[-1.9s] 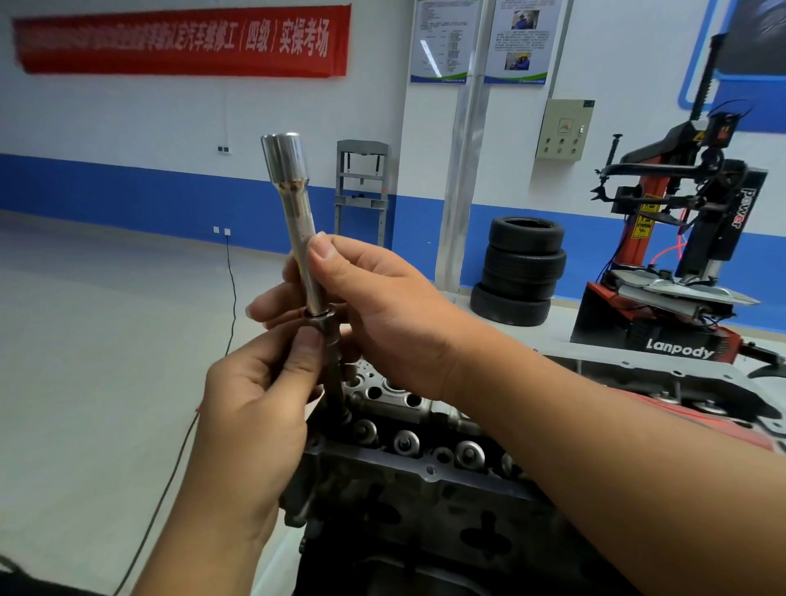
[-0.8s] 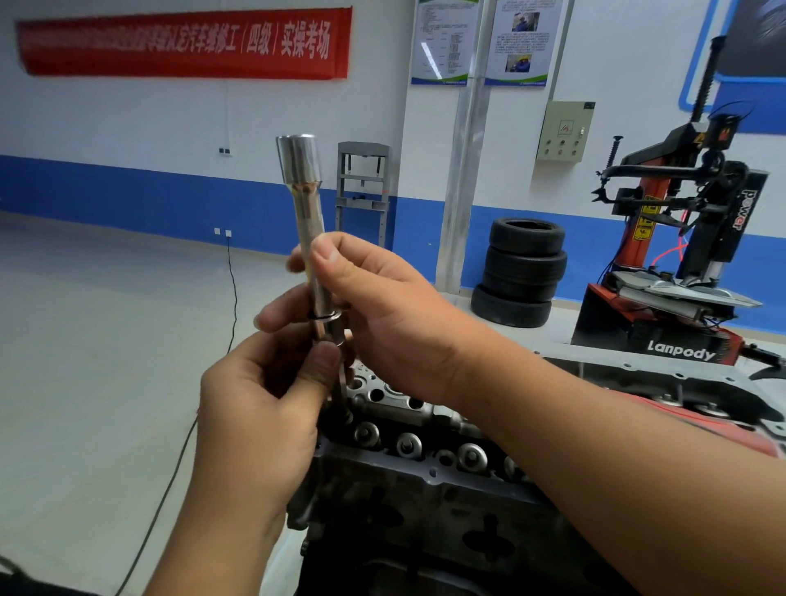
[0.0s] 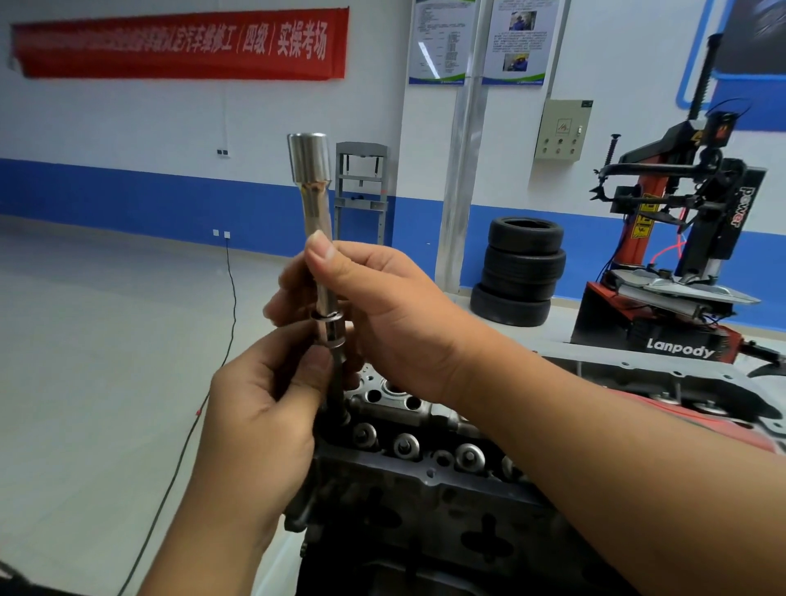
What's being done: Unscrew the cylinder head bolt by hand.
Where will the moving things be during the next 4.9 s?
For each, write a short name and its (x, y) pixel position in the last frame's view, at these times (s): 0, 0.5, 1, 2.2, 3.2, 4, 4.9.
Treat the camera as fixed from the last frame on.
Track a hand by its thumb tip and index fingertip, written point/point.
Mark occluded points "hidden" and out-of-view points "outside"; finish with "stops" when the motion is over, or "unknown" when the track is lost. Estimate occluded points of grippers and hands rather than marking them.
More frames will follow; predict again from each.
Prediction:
left hand: (334, 342)/(345, 320) (344, 346)/(332, 321) (343, 370)/(349, 320) (360, 361)/(349, 339) (350, 366)/(344, 351) (349, 371)/(334, 346) (336, 373)/(350, 343)
right hand: (306, 245)/(289, 289) (303, 255)/(281, 286) (306, 251)/(285, 282) (290, 263)/(283, 300) (292, 271)/(289, 303) (292, 274)/(286, 304) (294, 274)/(295, 308)

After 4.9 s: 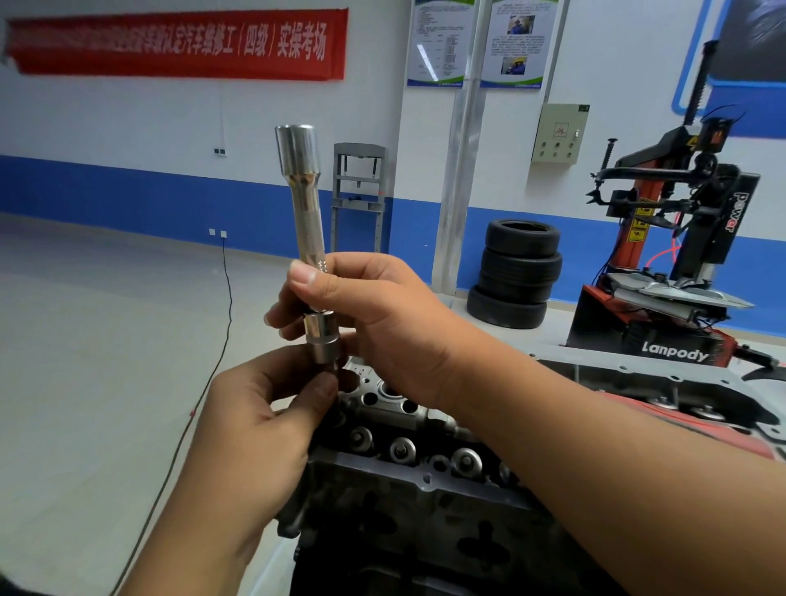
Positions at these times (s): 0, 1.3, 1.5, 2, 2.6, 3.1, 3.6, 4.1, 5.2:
chrome socket extension bar with bit socket: (312, 248) (314, 247) (312, 247) (311, 249) (318, 255) (296, 274) (323, 271) (336, 274) (312, 272)
left hand: (332, 375)/(347, 345) (354, 365)/(335, 342) (352, 370)/(332, 348) (362, 363)/(338, 339) (340, 370)/(354, 343) (334, 344)/(342, 314) (333, 340)/(336, 323) (345, 375)/(335, 353) (327, 365)/(343, 364)
right hand: (290, 275)/(291, 310) (292, 270)/(293, 309) (293, 272)/(292, 311) (293, 275)/(292, 313) (306, 281)/(295, 313) (277, 298)/(273, 313) (304, 294)/(302, 297) (306, 289)/(317, 293) (298, 281)/(281, 298)

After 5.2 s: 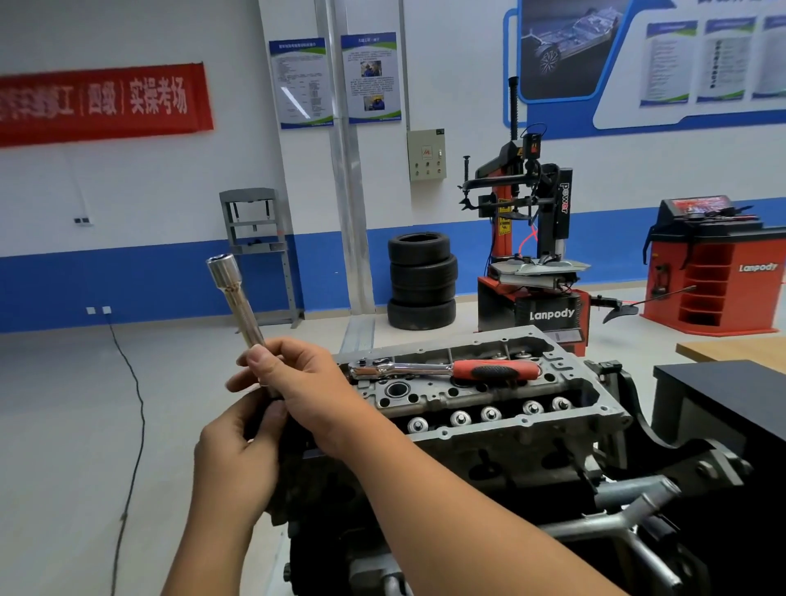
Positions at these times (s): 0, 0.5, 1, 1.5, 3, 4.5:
chrome socket extension bar with bit socket: (253, 337) (255, 336) (262, 334) (275, 331) (271, 335) (257, 341)
left hand: (278, 399)/(289, 394) (286, 396)/(286, 379) (287, 393)/(290, 370) (284, 395)/(294, 379) (295, 402)/(287, 398) (285, 397)/(292, 393)

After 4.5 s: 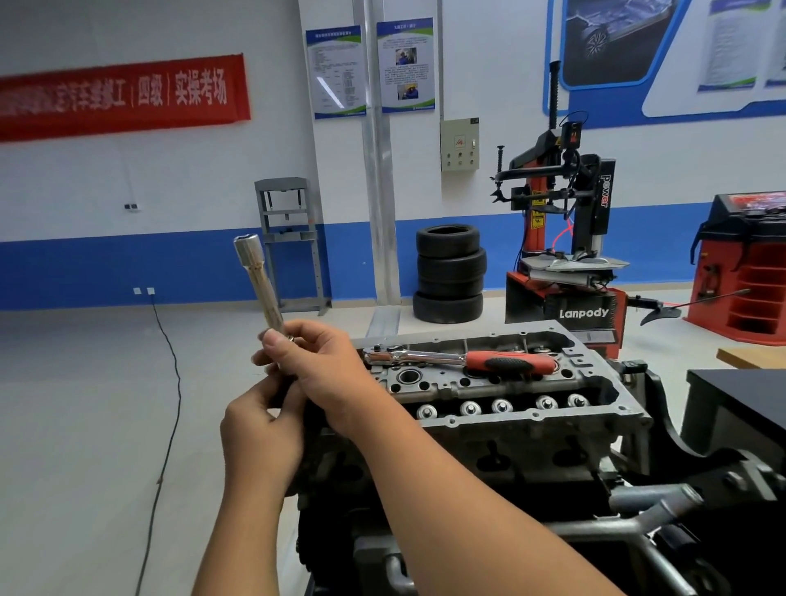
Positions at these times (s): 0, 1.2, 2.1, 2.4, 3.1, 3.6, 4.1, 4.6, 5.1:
chrome socket extension bar with bit socket: (275, 321) (274, 318) (277, 304) (274, 310) (264, 314) (280, 308) (276, 311) (285, 309) (287, 307)
left hand: (300, 376)/(306, 373) (303, 380)/(301, 370) (302, 392)/(309, 376) (304, 388)/(303, 377) (305, 380)/(306, 375) (309, 377)/(306, 373) (314, 369)/(301, 370) (307, 376)/(304, 371) (295, 380)/(311, 367)
right hand: (266, 338)/(263, 344) (277, 323)/(260, 340) (276, 314)/(260, 340) (262, 331)/(266, 338) (275, 327)/(267, 334) (273, 329)/(266, 337) (269, 336)/(274, 338) (271, 335)/(273, 338) (276, 328)/(272, 336)

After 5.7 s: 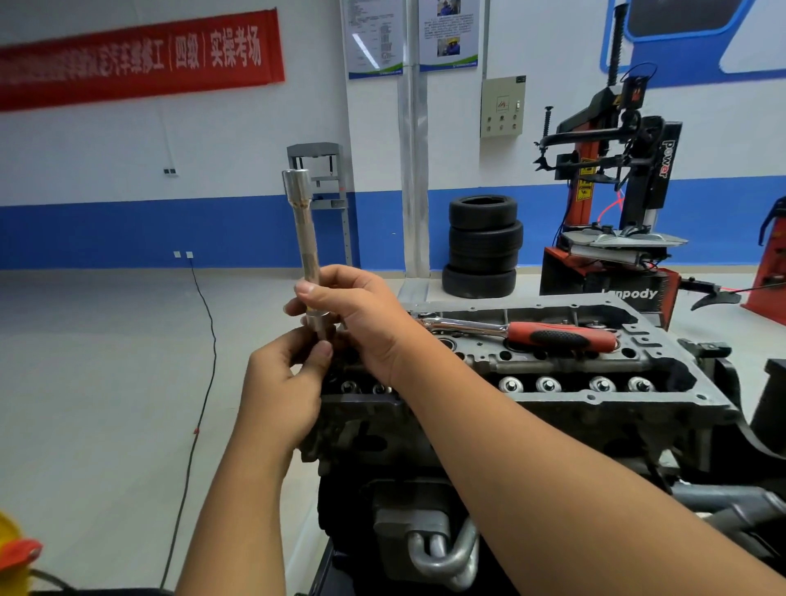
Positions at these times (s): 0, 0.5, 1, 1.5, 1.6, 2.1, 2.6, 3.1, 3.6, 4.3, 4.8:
left hand: (323, 337)/(337, 330) (329, 339)/(327, 335) (328, 335)/(328, 332) (317, 337)/(320, 325) (315, 335)/(323, 323) (315, 337)/(330, 329) (324, 332)/(319, 336) (316, 336)/(337, 330) (330, 338)/(325, 336) stops

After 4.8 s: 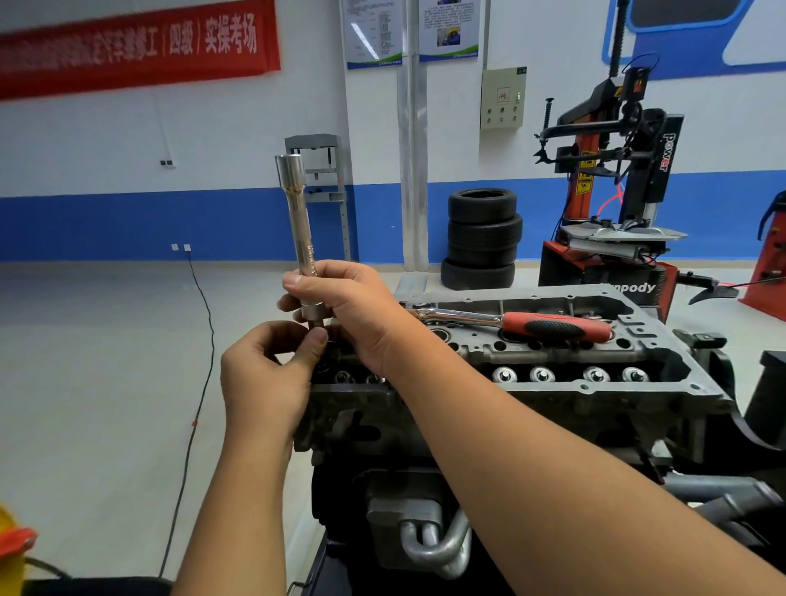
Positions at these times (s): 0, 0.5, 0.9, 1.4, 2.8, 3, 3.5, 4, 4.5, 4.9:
left hand: (315, 326)/(314, 326) (308, 322)/(326, 320) (306, 324)/(327, 321) (317, 322)/(318, 323) (326, 323)/(329, 323) (319, 328)/(318, 320) (333, 332)/(316, 331) (311, 327)/(332, 313) (335, 332)/(320, 333) (296, 366)/(320, 347)
right hand: (284, 283)/(288, 290) (283, 279)/(285, 290) (282, 281)/(285, 292) (279, 284)/(279, 296) (280, 287)/(285, 297) (285, 283)/(283, 293) (287, 284)/(288, 292) (283, 286)/(288, 293) (287, 278)/(285, 292) (287, 262)/(295, 301)

